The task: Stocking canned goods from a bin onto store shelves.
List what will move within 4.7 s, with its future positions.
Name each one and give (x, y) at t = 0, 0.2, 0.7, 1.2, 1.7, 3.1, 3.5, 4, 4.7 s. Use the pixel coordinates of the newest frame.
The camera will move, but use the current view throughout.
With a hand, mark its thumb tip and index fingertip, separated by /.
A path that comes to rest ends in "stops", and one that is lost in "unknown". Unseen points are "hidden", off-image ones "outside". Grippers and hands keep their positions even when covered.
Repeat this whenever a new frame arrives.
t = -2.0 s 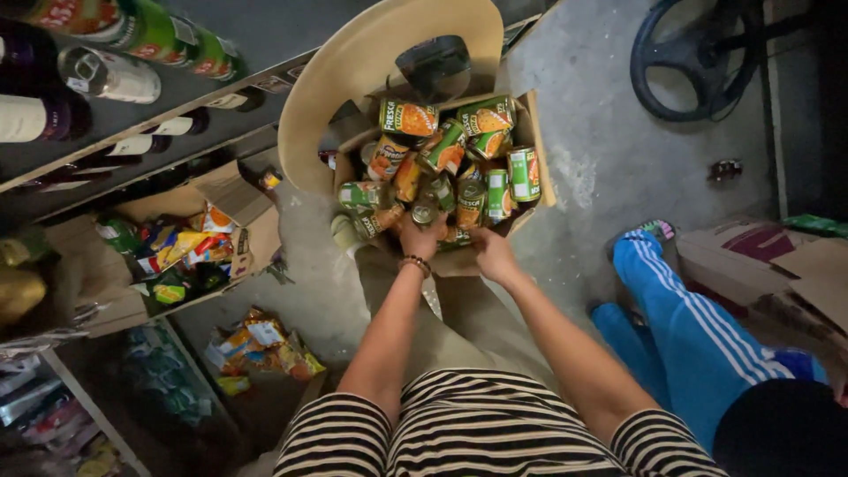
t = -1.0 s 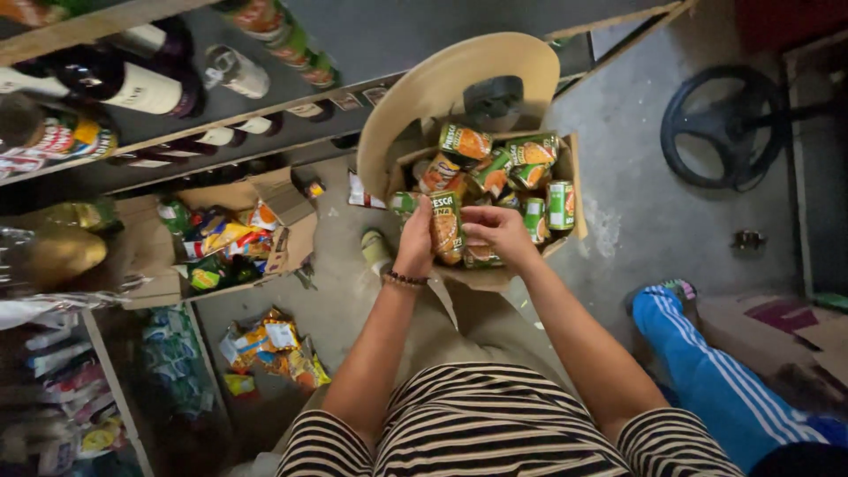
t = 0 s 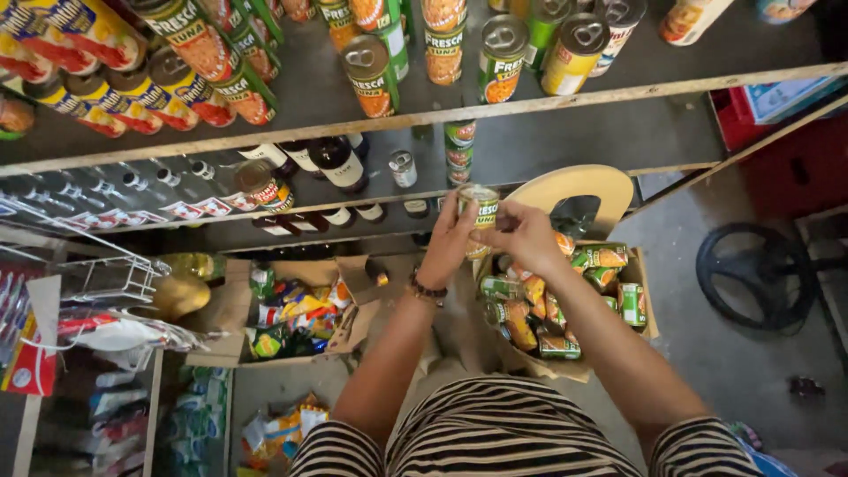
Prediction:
green Fresca tuna can: (478, 219) (482, 194) (453, 153) (434, 55) (410, 54) (410, 46) stops
stack of two Fresca tuna cans: (382, 20) (382, 20) (382, 20) (382, 20) (382, 20) outside (333, 1) outside outside
left hand: (471, 204)/(471, 185) (475, 182)/(474, 158) (447, 147)/(444, 112) (414, 149)/(412, 120) (350, 120)/(348, 109) (341, 55)/(346, 40) (351, 48)/(342, 31) (341, 40)/(296, 15) (329, 86)/(312, 70)
right hand: (476, 237)/(492, 233) (477, 212)/(492, 204) (450, 169)/(454, 127) (411, 79)/(448, 28) (397, 70)/(438, 16) outside outside outside outside

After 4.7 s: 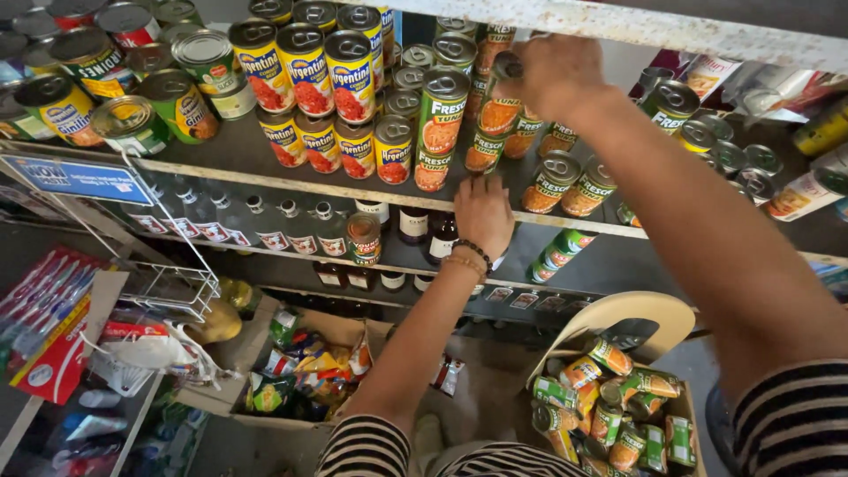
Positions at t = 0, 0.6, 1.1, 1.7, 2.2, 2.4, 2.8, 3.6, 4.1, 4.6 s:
stack of two Fresca tuna cans: (494, 117) (498, 97) (499, 89) (499, 90) (516, 90) hidden hidden hidden hidden hidden
green Fresca tuna can: (605, 459) (605, 459) (605, 459) (605, 459) (605, 459) (605, 459) (605, 459) (605, 459) (614, 435) (623, 438)
left hand: (505, 190)/(495, 174) (512, 162)/(500, 153) (518, 161)/(495, 141) (521, 162)/(488, 133) (533, 231)/(539, 210) (570, 305)/(577, 295) (581, 373)/(585, 365) (613, 441)/(616, 429) (612, 440)/(597, 413) (639, 452)/(613, 432)
right hand: (496, 89)/(524, 60) (527, 70)/(511, 51) (531, 53)/(517, 42) (524, 56)/(526, 56) (644, 174)/(645, 164) (670, 291)/(668, 284) (681, 372)/(677, 367) (649, 466)/(641, 448) (635, 467)/(631, 449) (628, 433)/(617, 445)

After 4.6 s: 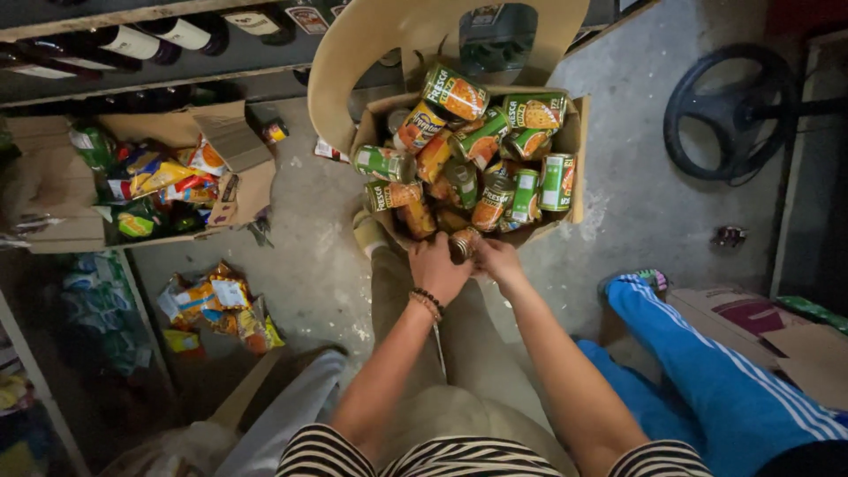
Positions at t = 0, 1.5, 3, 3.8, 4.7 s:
green Fresca tuna can: (383, 163) (383, 163) (396, 181) (379, 221) outside
green Fresca tuna can: (556, 182) (558, 189) (547, 174) (523, 171) outside
left hand: (471, 259)/(449, 242) (436, 242)/(424, 234) (392, 176)/(394, 161) (375, 215)/(389, 207) outside
right hand: (475, 235)/(469, 246) (568, 199)/(548, 201) (549, 177)/(540, 193) (529, 193)/(529, 174) outside

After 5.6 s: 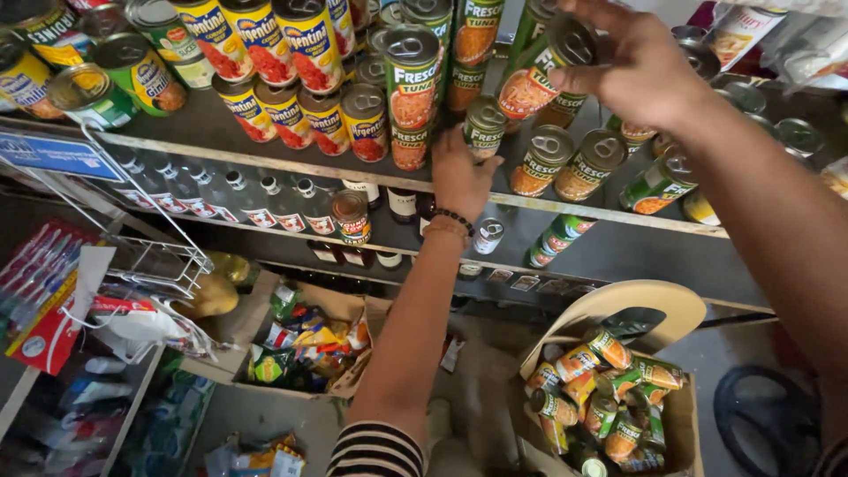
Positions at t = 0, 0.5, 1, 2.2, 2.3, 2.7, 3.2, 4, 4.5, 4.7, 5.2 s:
green Fresca tuna can: (482, 130) (481, 136) (475, 135) (456, 125) (454, 125) (457, 121) (462, 125) (465, 110) stops
green Fresca tuna can: (543, 70) (497, 80) (483, 78) (457, 66) (457, 65) (460, 62) (473, 66) (487, 60) stops
green Fresca tuna can: hidden hidden hidden hidden hidden hidden hidden (559, 399) (559, 399) (559, 399) (545, 388)
left hand: (499, 160)/(465, 126) (496, 158)/(458, 119) (489, 157)/(455, 125) (488, 153)/(477, 155) (488, 152)/(477, 153) (495, 150)/(478, 149) (498, 157)/(479, 146) (548, 327)/(545, 321) (577, 401)/(570, 396) (565, 411)/(561, 415) (553, 390)/(550, 394)
right hand: (561, 73)/(567, 1) (520, 78)/(479, 23) (503, 71)/(511, 60) (487, 48)/(486, 42) (489, 46)/(488, 43) (478, 53)/(487, 44) (500, 54)/(495, 44) (640, 331)/(638, 327) (660, 412)/(655, 407) (650, 431)/(646, 424) (638, 460)/(624, 447)

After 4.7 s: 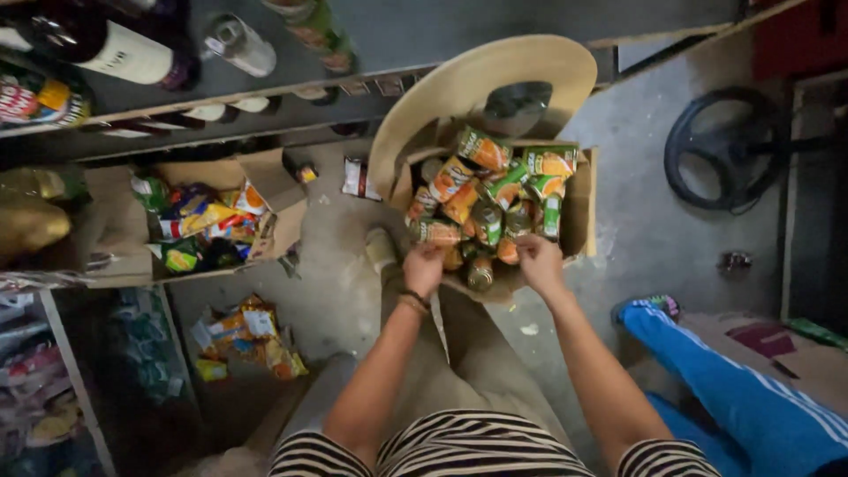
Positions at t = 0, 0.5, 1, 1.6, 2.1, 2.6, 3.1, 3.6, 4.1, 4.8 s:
green Fresca tuna can: (436, 233) (431, 227) (428, 227) (430, 248) (405, 273) (338, 226) (101, 182) (144, 177) (317, 198) outside
left hand: (443, 247)/(441, 251) (436, 227)/(438, 230) (422, 213)/(433, 223) (423, 237)/(435, 244) (398, 267)/(412, 270) (335, 232)/(340, 228) (142, 205)/(126, 160) (191, 190)/(181, 163) (347, 222)/(334, 188) (208, 111)/outside
right hand: (520, 246)/(518, 239) (508, 275)/(498, 266) (506, 283)/(499, 276) (507, 267)/(507, 263) (490, 246)/(485, 243) (370, 207)/(365, 187) (193, 214)/(157, 167) (219, 215)/(194, 175) (360, 237)/(353, 209) outside

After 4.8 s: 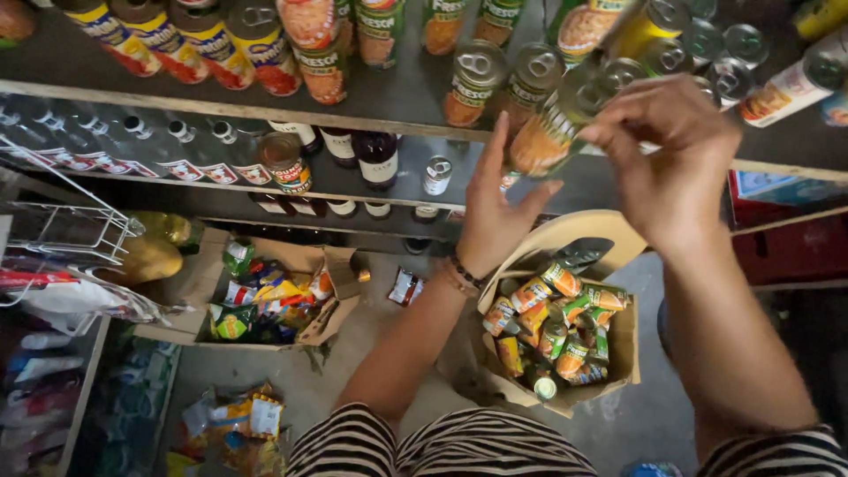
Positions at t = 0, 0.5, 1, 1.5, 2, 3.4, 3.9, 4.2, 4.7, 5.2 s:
green Fresca tuna can: (473, 83) (473, 83) (473, 83) (464, 88) (403, 74) (381, 66) hidden hidden hidden hidden
green Fresca tuna can: (559, 122) (545, 33) (544, 34) (533, 30) (533, 30) (533, 30) hidden hidden hidden hidden
green Fresca tuna can: (541, 382) (541, 382) (541, 382) (541, 382) (541, 382) (541, 382) (541, 382) (541, 382) (541, 382) (533, 338)
left hand: (555, 191)/(510, 118) (548, 192)/(511, 122) (552, 194)/(517, 126) (484, 129)/(432, 102) (423, 102)/(374, 84) (431, 189)/(412, 168) (508, 291)/(501, 284) (527, 321)/(522, 318) (538, 351)/(526, 338) (558, 354)/(529, 328)
right hand: (587, 129)/(603, 131) (598, 29)/(595, 16) (623, 27)/(600, 19) (488, 109)/(473, 85) (410, 73)/(406, 69) (509, 183)/(503, 176) (587, 308)/(579, 301) (597, 328)/(588, 322) (588, 352)/(577, 341) (585, 351)/(576, 341)

